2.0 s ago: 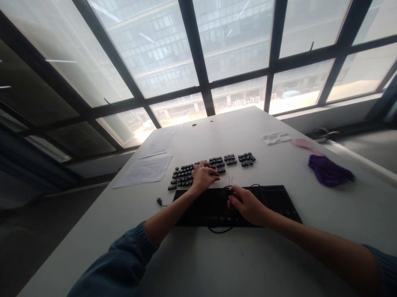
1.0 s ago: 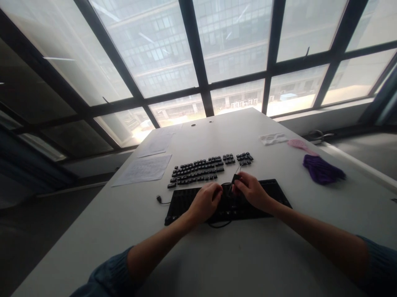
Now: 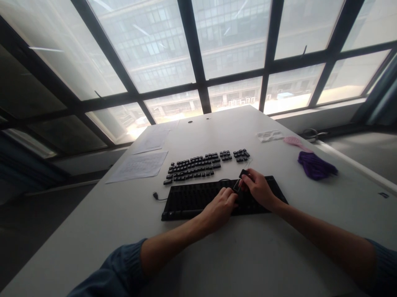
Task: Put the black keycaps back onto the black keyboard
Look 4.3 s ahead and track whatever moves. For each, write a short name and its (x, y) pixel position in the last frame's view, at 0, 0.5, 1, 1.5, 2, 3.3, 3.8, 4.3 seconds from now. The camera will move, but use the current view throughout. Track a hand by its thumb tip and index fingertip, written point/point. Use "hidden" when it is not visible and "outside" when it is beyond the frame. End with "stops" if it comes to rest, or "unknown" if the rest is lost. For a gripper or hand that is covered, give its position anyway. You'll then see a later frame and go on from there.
keycap puller with black handle: (243, 175) (242, 174) (243, 174) (245, 172) (245, 172) (251, 190) (253, 197) (255, 198)
right hand: (241, 175)/(243, 180) (240, 174)/(243, 179) (241, 174)/(243, 179) (243, 173)/(244, 178) (243, 172)/(245, 177) (255, 190)/(256, 197) (259, 196)/(261, 203) (260, 197)/(258, 201)

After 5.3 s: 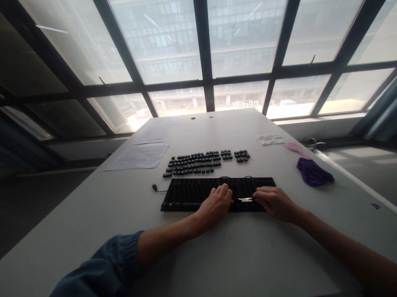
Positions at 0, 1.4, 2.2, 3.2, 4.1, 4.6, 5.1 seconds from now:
keycap puller with black handle: (252, 199) (254, 193) (258, 188) (260, 187) (244, 191) (237, 194) (236, 194)
long black keycap: hidden (234, 187) (218, 162) (221, 167) stops
left hand: (231, 200)/(230, 201) (231, 189)/(232, 188) (219, 160)/(219, 156) (221, 168)/(221, 164) (230, 197)/(230, 198) (232, 197)/(230, 198) (228, 193)/(232, 194)
right hand: (257, 199)/(256, 204) (258, 194)/(255, 197) (262, 190)/(258, 191) (263, 189)/(260, 189) (246, 194)/(247, 195) (238, 198)/(239, 198) (239, 194)/(239, 196)

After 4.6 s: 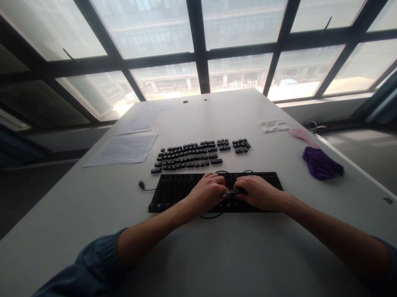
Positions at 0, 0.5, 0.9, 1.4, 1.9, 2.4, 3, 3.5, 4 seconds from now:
keycap puller with black handle: (236, 192) (235, 192) (235, 190) (234, 191) (234, 191) (269, 162) (281, 159) (263, 178) (257, 185)
left hand: (230, 196)/(228, 197) (226, 191)/(230, 192) (230, 193)/(230, 193) (227, 192)/(228, 193) (226, 191)/(229, 191) (231, 192)/(233, 193) (252, 201)/(252, 195) (249, 194)/(251, 191) (246, 195)/(250, 197)
right hand: (237, 196)/(238, 196) (238, 192)/(238, 194) (238, 192)/(238, 193) (241, 192)/(238, 193) (240, 192)/(236, 190) (268, 164)/(265, 165) (279, 160)/(271, 163) (260, 184)/(256, 180) (255, 193)/(253, 197)

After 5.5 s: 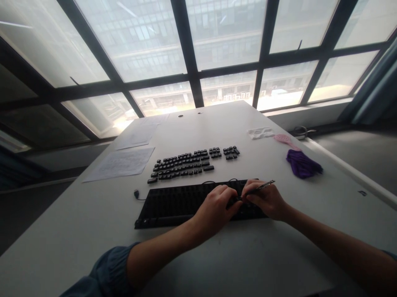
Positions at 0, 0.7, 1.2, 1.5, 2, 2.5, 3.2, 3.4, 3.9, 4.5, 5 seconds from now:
keycap puller with black handle: (256, 191) (255, 221) (253, 209) (259, 189) (278, 164) (276, 163) (263, 175) (255, 186) (248, 199) (254, 188) (250, 197)
small black keycap: hidden (239, 208) (224, 180) (223, 163) (227, 163) (221, 164) stops
left hand: (241, 204)/(239, 200) (241, 211)/(240, 208) (225, 181)/(227, 179) (222, 163)/(226, 162) (226, 165)/(229, 163) (221, 165)/(224, 162) (230, 174)/(233, 173) (244, 202)/(246, 197) (251, 211)/(247, 204) (252, 214)/(251, 200) (254, 214)/(249, 204)
right hand: (246, 196)/(244, 199) (248, 213)/(242, 222) (250, 202)/(241, 209) (257, 188)/(248, 188) (270, 166)/(266, 166) (268, 166)/(265, 166) (257, 182)/(257, 184) (251, 193)/(250, 196) (250, 204)/(250, 208) (251, 193)/(251, 197) (250, 203)/(249, 208)

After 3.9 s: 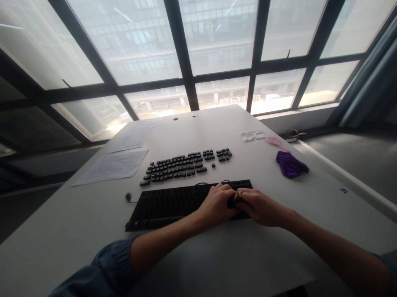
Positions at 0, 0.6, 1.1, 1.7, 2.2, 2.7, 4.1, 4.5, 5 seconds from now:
keycap puller with black handle: (238, 198) (244, 188) (240, 197) (246, 199) (251, 200) (252, 210) (245, 192) (248, 197) (252, 194)
small black keycap: hidden hidden hidden hidden (239, 200) (224, 164) (221, 162) stops
left hand: (241, 210)/(237, 204) (242, 214)/(241, 199) (244, 213)/(239, 204) (239, 206)/(240, 205) (241, 202)/(241, 197) (226, 170)/(227, 167) (246, 212)/(241, 201) (247, 205)/(244, 204) (246, 201)/(248, 199)
right hand: (239, 203)/(240, 207) (241, 193)/(241, 197) (240, 202)/(239, 207) (243, 201)/(240, 204) (246, 202)/(242, 204) (249, 208)/(239, 210) (245, 197)/(246, 202) (247, 199)/(244, 204) (249, 197)/(247, 200)

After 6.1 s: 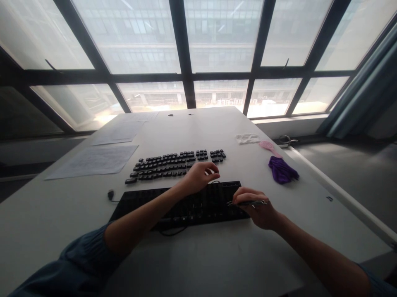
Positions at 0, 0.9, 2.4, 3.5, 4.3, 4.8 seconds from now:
keycap puller with black handle: (248, 203) (251, 193) (242, 189) (245, 194) (250, 192) (254, 195)
small black keycap: (218, 173) (221, 163) (218, 165) stops
small black keycap: hidden hidden hidden hidden (240, 199) (231, 192)
left hand: (222, 176)/(220, 174) (221, 165)/(220, 163) (227, 201)/(230, 202) (241, 202)/(238, 199) (242, 204)/(240, 201) (233, 190)/(232, 189)
right hand: (240, 205)/(236, 207) (243, 196)/(239, 198) (240, 195)/(242, 201) (240, 196)/(238, 199) (244, 196)/(241, 200) (249, 200)/(243, 203)

